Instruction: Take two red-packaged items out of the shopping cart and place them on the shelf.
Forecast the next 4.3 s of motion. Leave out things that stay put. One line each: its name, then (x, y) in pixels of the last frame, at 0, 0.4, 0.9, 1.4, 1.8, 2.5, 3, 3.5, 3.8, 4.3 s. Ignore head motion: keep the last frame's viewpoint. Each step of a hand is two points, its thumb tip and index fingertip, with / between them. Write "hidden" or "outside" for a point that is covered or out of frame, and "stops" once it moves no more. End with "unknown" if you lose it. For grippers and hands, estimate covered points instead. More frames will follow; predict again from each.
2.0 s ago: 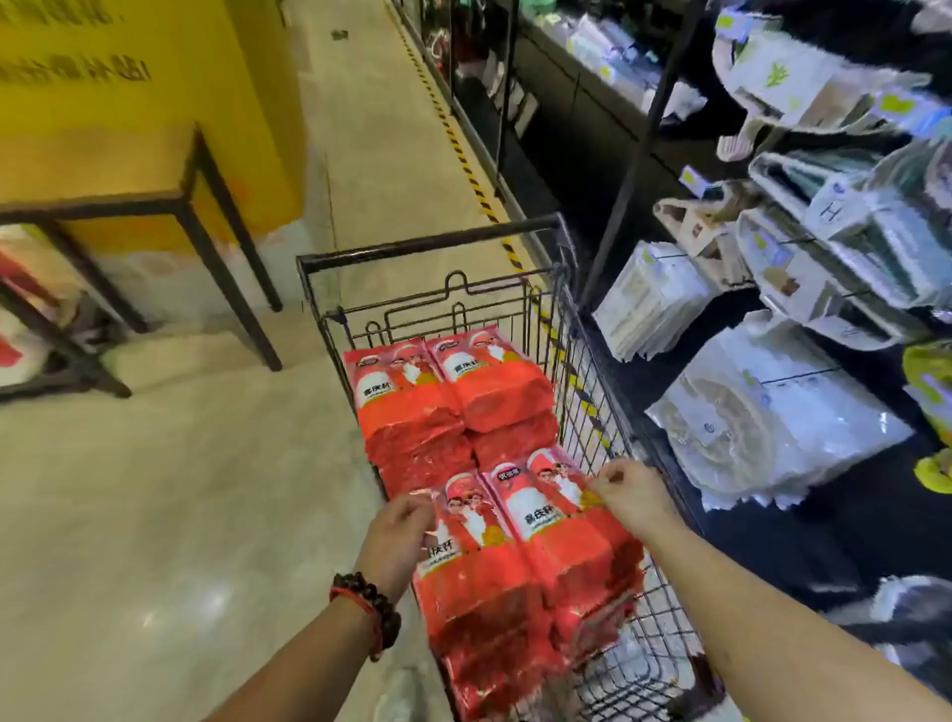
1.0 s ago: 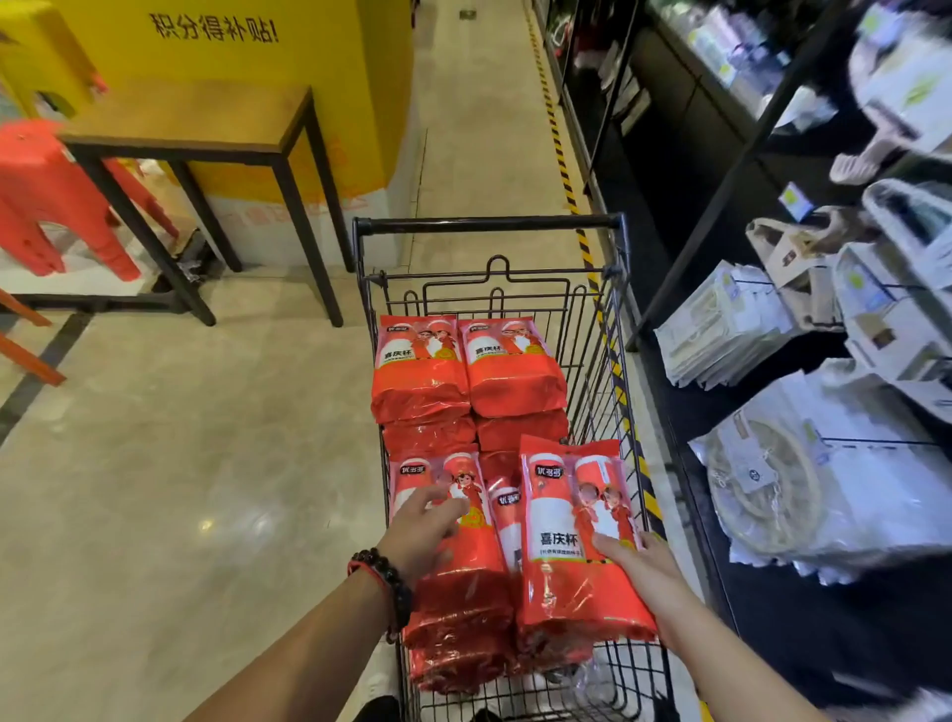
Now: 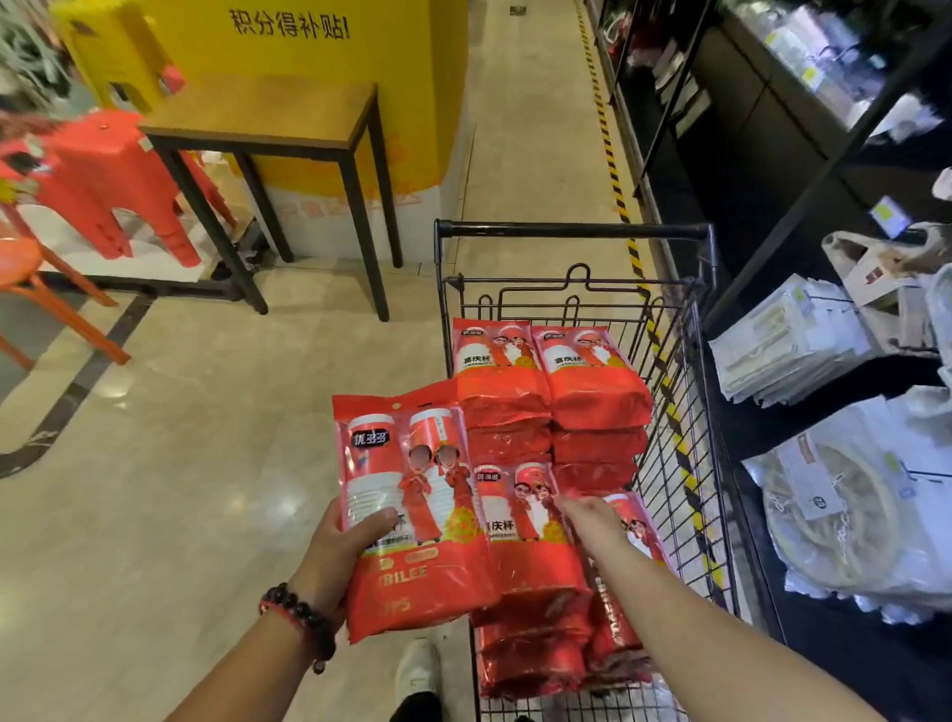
red pack of paper cups: (411, 514) (389, 522) (462, 542) (668, 615) outside hidden hidden hidden hidden hidden
red pack of paper cups: (527, 536) (522, 537) (597, 556) outside outside hidden hidden hidden hidden hidden
left hand: (401, 518)/(399, 492) (381, 525)/(376, 506) (454, 540)/(433, 507) (645, 611)/(621, 536) outside/(740, 698) outside unknown
right hand: (552, 501)/(558, 529) (515, 520)/(532, 533) (591, 541)/(624, 522) (854, 708)/(911, 698) outside unknown

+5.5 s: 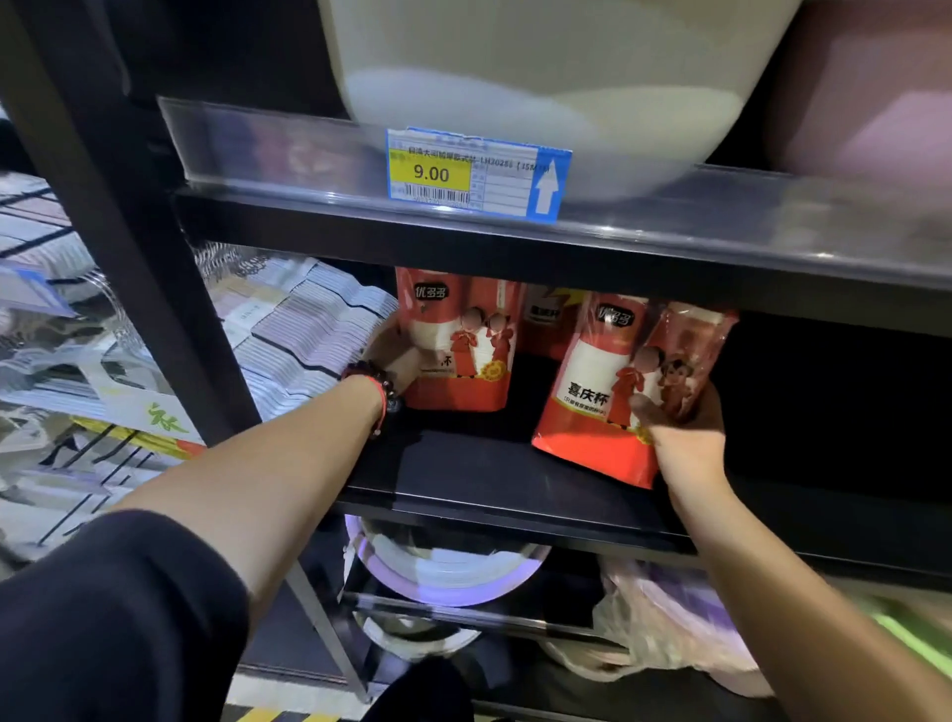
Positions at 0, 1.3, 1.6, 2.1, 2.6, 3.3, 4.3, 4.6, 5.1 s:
red pack of paper cups: (628, 387) (566, 338) (564, 348) (585, 346) stops
left hand: (439, 363)/(432, 332) (441, 321)/(424, 317) (448, 332)/(421, 340) (483, 470)/(487, 479) outside unknown
right hand: (630, 397)/(671, 369) (581, 346)/(606, 319) (599, 363)/(629, 359) (613, 472)/(596, 465) (417, 686)/outside unknown

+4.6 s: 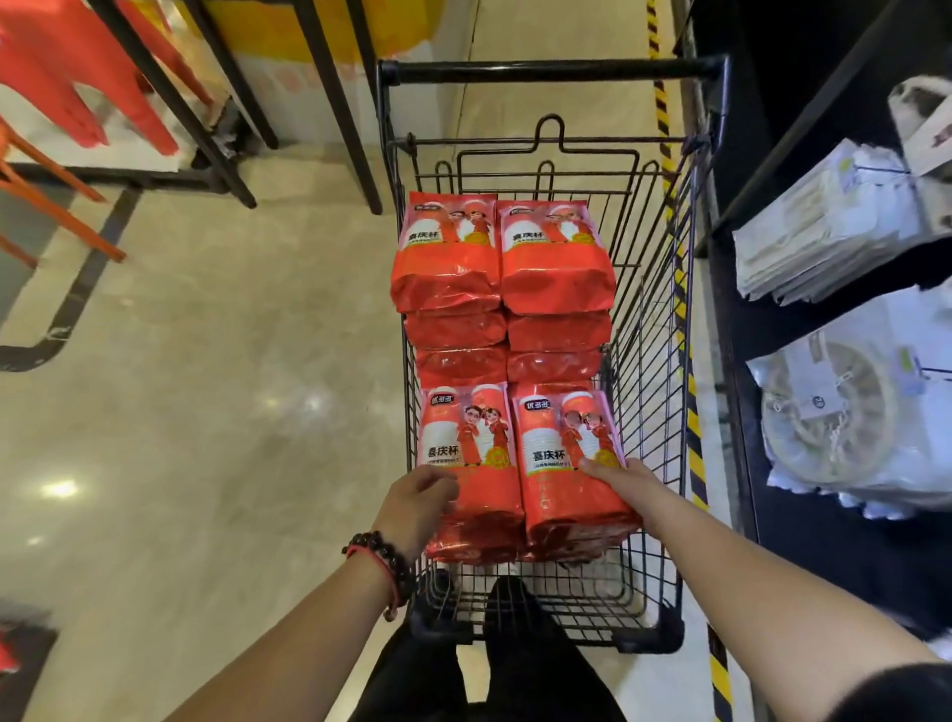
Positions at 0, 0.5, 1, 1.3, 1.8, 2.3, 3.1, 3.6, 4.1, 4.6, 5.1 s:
red pack of paper cups: (570, 462) (570, 472) (364, 482) (290, 514) (323, 478) (507, 517) outside outside outside hidden hidden
red pack of paper cups: (470, 462) (470, 462) (470, 462) (464, 462) (482, 475) (697, 692) outside outside hidden hidden hidden
left hand: (452, 491)/(460, 487) (521, 471)/(490, 448) (354, 494)/(351, 461) (284, 524)/(279, 489) (318, 499)/(326, 456) (499, 542)/(512, 475) outside outside outside unknown
right hand: (576, 463)/(590, 465) (581, 494)/(602, 487) (497, 441)/(499, 446) (467, 443)/(489, 446) (476, 476)/(535, 459) (674, 695)/(746, 696) outside outside unknown

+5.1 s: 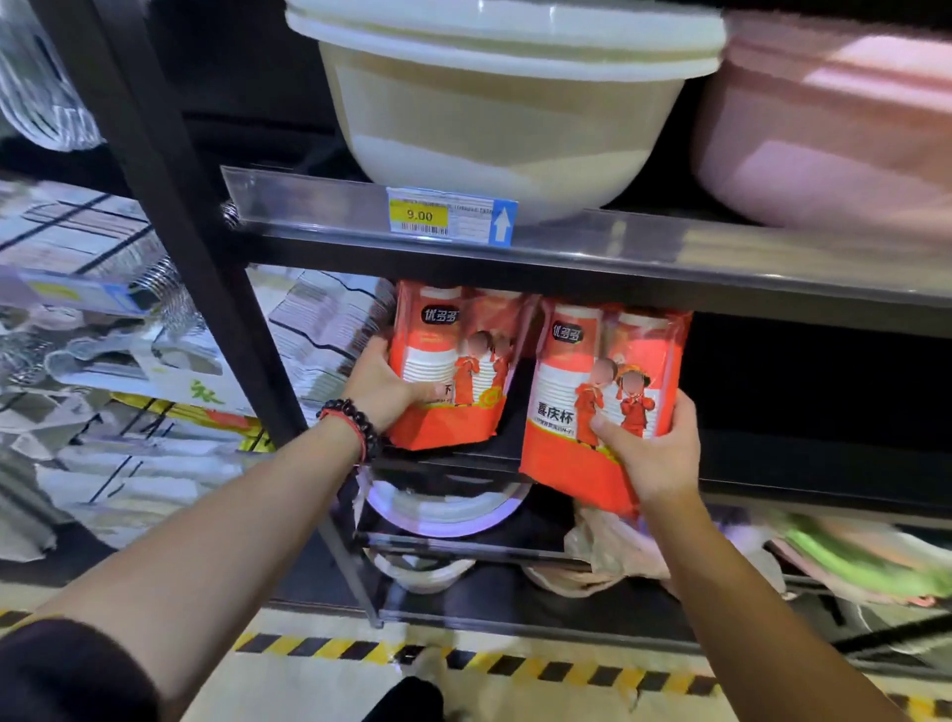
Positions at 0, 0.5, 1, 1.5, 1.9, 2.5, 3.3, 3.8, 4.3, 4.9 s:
red pack of paper cups: (455, 365) (442, 341) (440, 330) stops
red pack of paper cups: (602, 402) (574, 367) (547, 347) (533, 342) (534, 343) (547, 341) stops
left hand: (446, 399)/(411, 352) (426, 361)/(414, 326) (424, 344)/(410, 306) (421, 341)/(408, 307) (424, 348)/(404, 318) (427, 404)/(431, 411) outside unknown
right hand: (592, 420)/(644, 387) (574, 391)/(592, 390) (555, 376)/(589, 342) (550, 362)/(576, 326) (546, 366)/(566, 341) (567, 433)/(560, 428) (349, 701)/(329, 715) outside outside outside

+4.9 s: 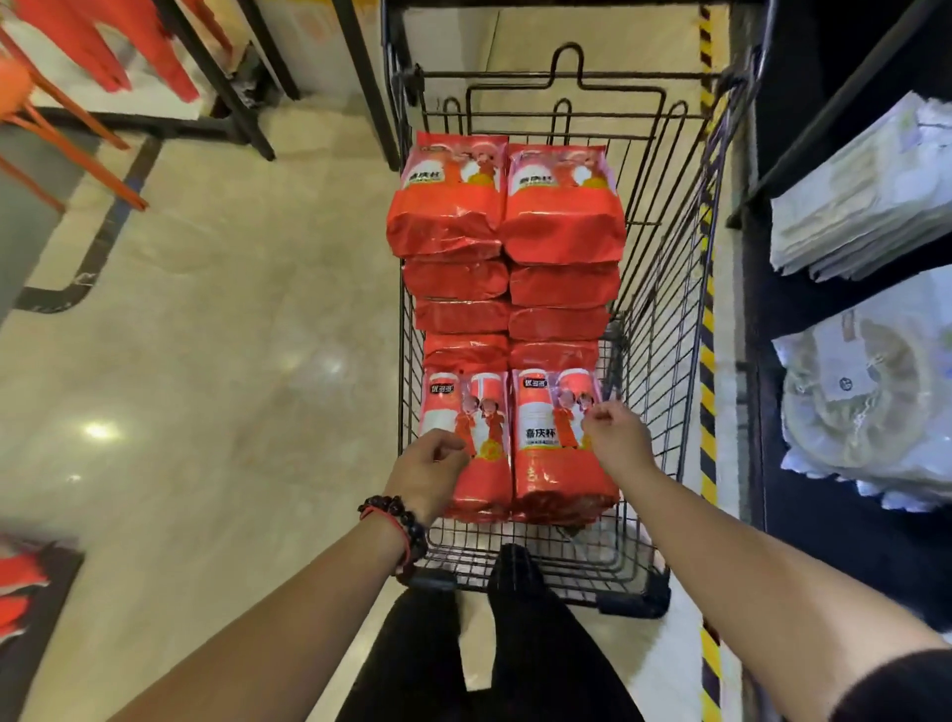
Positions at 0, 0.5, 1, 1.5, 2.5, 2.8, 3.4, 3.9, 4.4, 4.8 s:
red pack of paper cups: (561, 435) (560, 437) (570, 434) (412, 434) (371, 440) (440, 458) outside hidden hidden hidden
red pack of paper cups: (467, 438) (467, 438) (467, 438) (467, 438) (507, 450) (613, 515) outside hidden hidden hidden
left hand: (462, 450)/(467, 446) (456, 462)/(464, 456) (497, 438)/(476, 424) (399, 435)/(392, 411) (363, 439)/(364, 416) (433, 457)/(438, 406) outside outside unknown
right hand: (585, 419)/(586, 413) (559, 448)/(586, 443) (577, 463)/(603, 453) (501, 432)/(492, 438) (496, 447)/(547, 432) (597, 516)/(634, 515) outside unknown

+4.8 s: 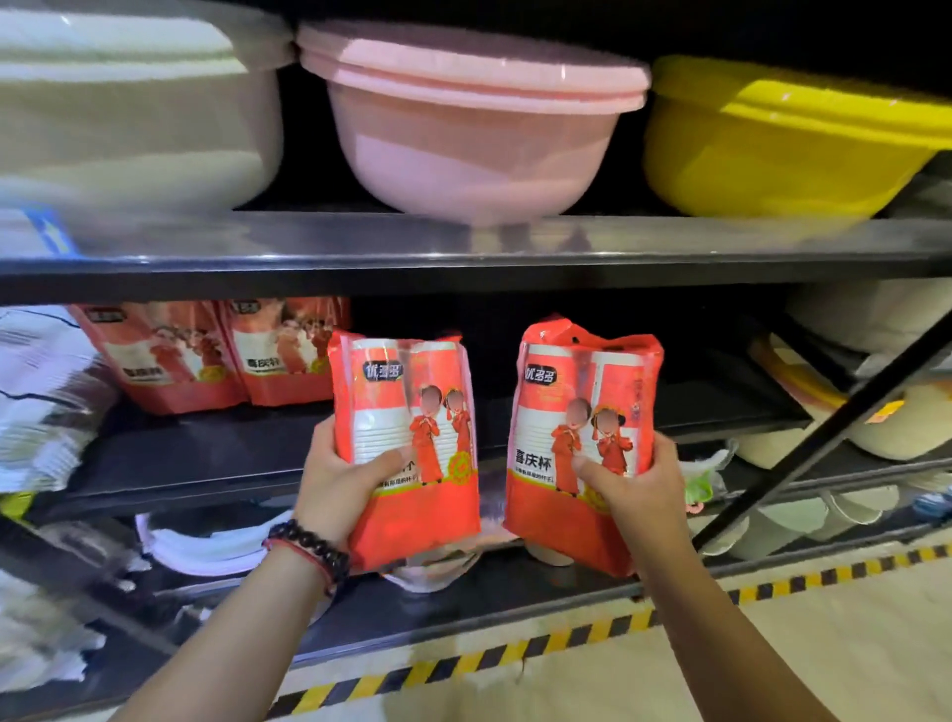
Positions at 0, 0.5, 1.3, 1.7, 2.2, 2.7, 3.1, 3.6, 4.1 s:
red pack of paper cups: (406, 447) (433, 366) (434, 298) (424, 281) (422, 273) (422, 283) (428, 312) stops
red pack of paper cups: (582, 444) (559, 358) (537, 311) (516, 285) (506, 274) (506, 281) (508, 310) stops
left hand: (408, 458)/(369, 417) (436, 381)/(402, 372) (424, 305)/(396, 276) (410, 287)/(381, 262) (417, 298)/(385, 275) (415, 322)/(376, 299) (433, 380)/(431, 387) (413, 509)/(416, 515) outside
right hand: (572, 460)/(619, 433) (555, 371)/(591, 352) (539, 318)/(558, 298) (514, 304)/(538, 274) (507, 301)/(523, 275) (507, 310)/(526, 286) (515, 370)/(509, 370) (496, 485)/(485, 491) outside

